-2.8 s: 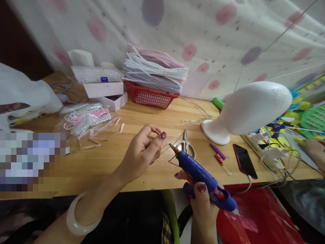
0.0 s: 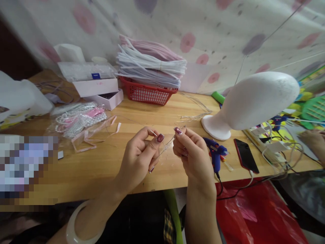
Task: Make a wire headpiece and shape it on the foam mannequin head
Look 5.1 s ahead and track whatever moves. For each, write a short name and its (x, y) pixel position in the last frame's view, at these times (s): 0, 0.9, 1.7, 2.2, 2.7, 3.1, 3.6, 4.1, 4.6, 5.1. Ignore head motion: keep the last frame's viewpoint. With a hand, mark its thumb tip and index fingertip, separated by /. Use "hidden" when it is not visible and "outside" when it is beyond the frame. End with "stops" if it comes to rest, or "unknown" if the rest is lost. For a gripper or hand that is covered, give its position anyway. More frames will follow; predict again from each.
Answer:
thin silver wire headband: (164, 148) (167, 148) (168, 157) (170, 165) (173, 171) (181, 182) (188, 189) (188, 190) (187, 188) (179, 163)
left hand: (155, 135)/(149, 141) (159, 136)/(153, 142) (159, 142)/(153, 151) (159, 151)/(154, 162) (164, 156)/(159, 168) (174, 166)/(166, 176) (181, 173)/(172, 184) (179, 173)/(172, 185) (182, 173)/(174, 181) (174, 147)/(163, 157)
right hand: (166, 129)/(173, 143) (168, 130)/(171, 143) (172, 136)/(175, 148) (175, 144)/(178, 157) (179, 151)/(181, 163) (188, 161)/(189, 173) (193, 168)/(195, 178) (193, 167)/(195, 179) (197, 165)/(196, 177) (192, 138)/(191, 153)

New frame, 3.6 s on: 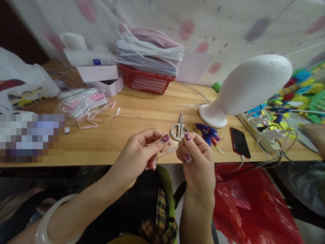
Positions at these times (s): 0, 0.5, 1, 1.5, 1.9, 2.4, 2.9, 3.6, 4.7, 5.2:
thin silver wire headband: (170, 150) (169, 151) (168, 149) (160, 123) (157, 52) (167, 44) (163, 45) (162, 53) (166, 47) (164, 56)
left hand: (164, 136)/(157, 146) (163, 137)/(157, 147) (164, 136)/(158, 145) (154, 108)/(147, 121) (145, 24)/(139, 51) (145, 18)/(150, 48) (146, 18)/(149, 56) (143, 45)/(141, 71) (133, 26)/(130, 49) (146, 47)/(142, 48)
right hand: (176, 134)/(178, 145) (176, 134)/(178, 145) (178, 131)/(178, 143) (172, 103)/(172, 118) (169, 13)/(173, 55) outside/(178, 35) outside/(172, 45) (165, 4)/(173, 46) (169, 0)/(177, 38) (158, 9)/(170, 44)

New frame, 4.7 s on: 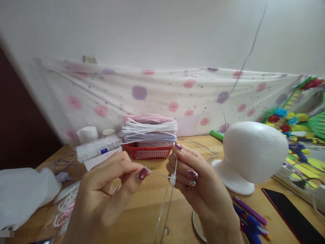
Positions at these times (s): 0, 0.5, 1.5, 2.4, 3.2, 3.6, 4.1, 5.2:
thin silver wire headband: (172, 184) (172, 191) (155, 197) (150, 191) (148, 187) (147, 186) (147, 184) (144, 177)
left hand: (138, 167)/(137, 183) (154, 190)/(147, 173) (145, 194)/(149, 162) (149, 201)/(147, 171) (152, 193)/(146, 168) (147, 186)/(143, 164) (146, 183)/(141, 162) (130, 164)/(131, 153)
right hand: (164, 146)/(177, 163) (157, 149)/(172, 166) (140, 159)/(154, 170) (152, 146)/(160, 169) (172, 136)/(171, 157) (158, 165)/(151, 160) (167, 153)/(163, 169) (164, 162)/(167, 172)

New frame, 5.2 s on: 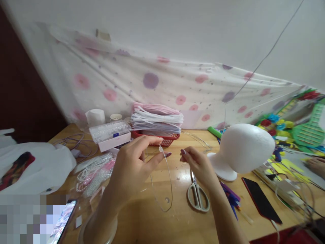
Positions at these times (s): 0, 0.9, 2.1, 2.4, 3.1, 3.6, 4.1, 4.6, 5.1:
thin silver wire headband: (166, 163) (172, 172) (164, 179) (162, 178) (154, 177) (148, 172) (148, 172) (151, 176) (157, 170)
left hand: (152, 151)/(154, 143) (159, 159)/(161, 150) (163, 168)/(160, 157) (159, 165)/(158, 155) (149, 159)/(148, 148) (147, 157)/(143, 148) (146, 158)/(142, 149) (149, 159)/(145, 150) (143, 157)/(150, 148)
right hand: (173, 152)/(175, 160) (171, 156)/(169, 162) (195, 157)/(186, 165) (189, 155)/(183, 163) (177, 133)/(173, 136) (198, 134)/(174, 144) (199, 141)/(182, 156) (217, 169)/(209, 174) (146, 186)/(154, 180)

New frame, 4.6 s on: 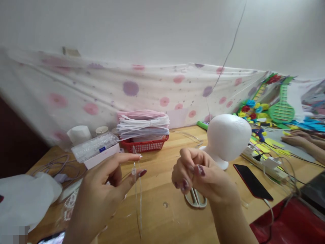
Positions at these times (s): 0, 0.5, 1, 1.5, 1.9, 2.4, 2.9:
thin silver wire headband: (136, 183) (141, 176) (144, 158) (150, 154) (150, 157) stops
left hand: (132, 167)/(128, 158) (126, 166)/(133, 155) (135, 162)/(126, 141) (129, 154)/(130, 146) (129, 159)/(126, 149) (128, 163)/(125, 152) (127, 162)/(128, 154)
right hand: (185, 164)/(181, 171) (129, 195)/(138, 187) (140, 168)/(142, 177) (153, 157)/(150, 170) (154, 166)/(147, 178) (152, 171)/(145, 181) (151, 172)/(145, 184)

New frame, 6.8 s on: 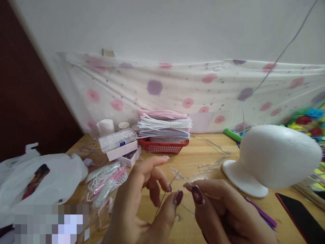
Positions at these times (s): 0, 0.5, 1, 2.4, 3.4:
thin silver wire headband: (180, 176) (180, 167) (178, 169) (182, 166) (182, 168)
left hand: (162, 184)/(156, 161) (162, 176)/(148, 151) (162, 178)/(144, 146) (160, 173)/(154, 151) (158, 175)/(154, 156)

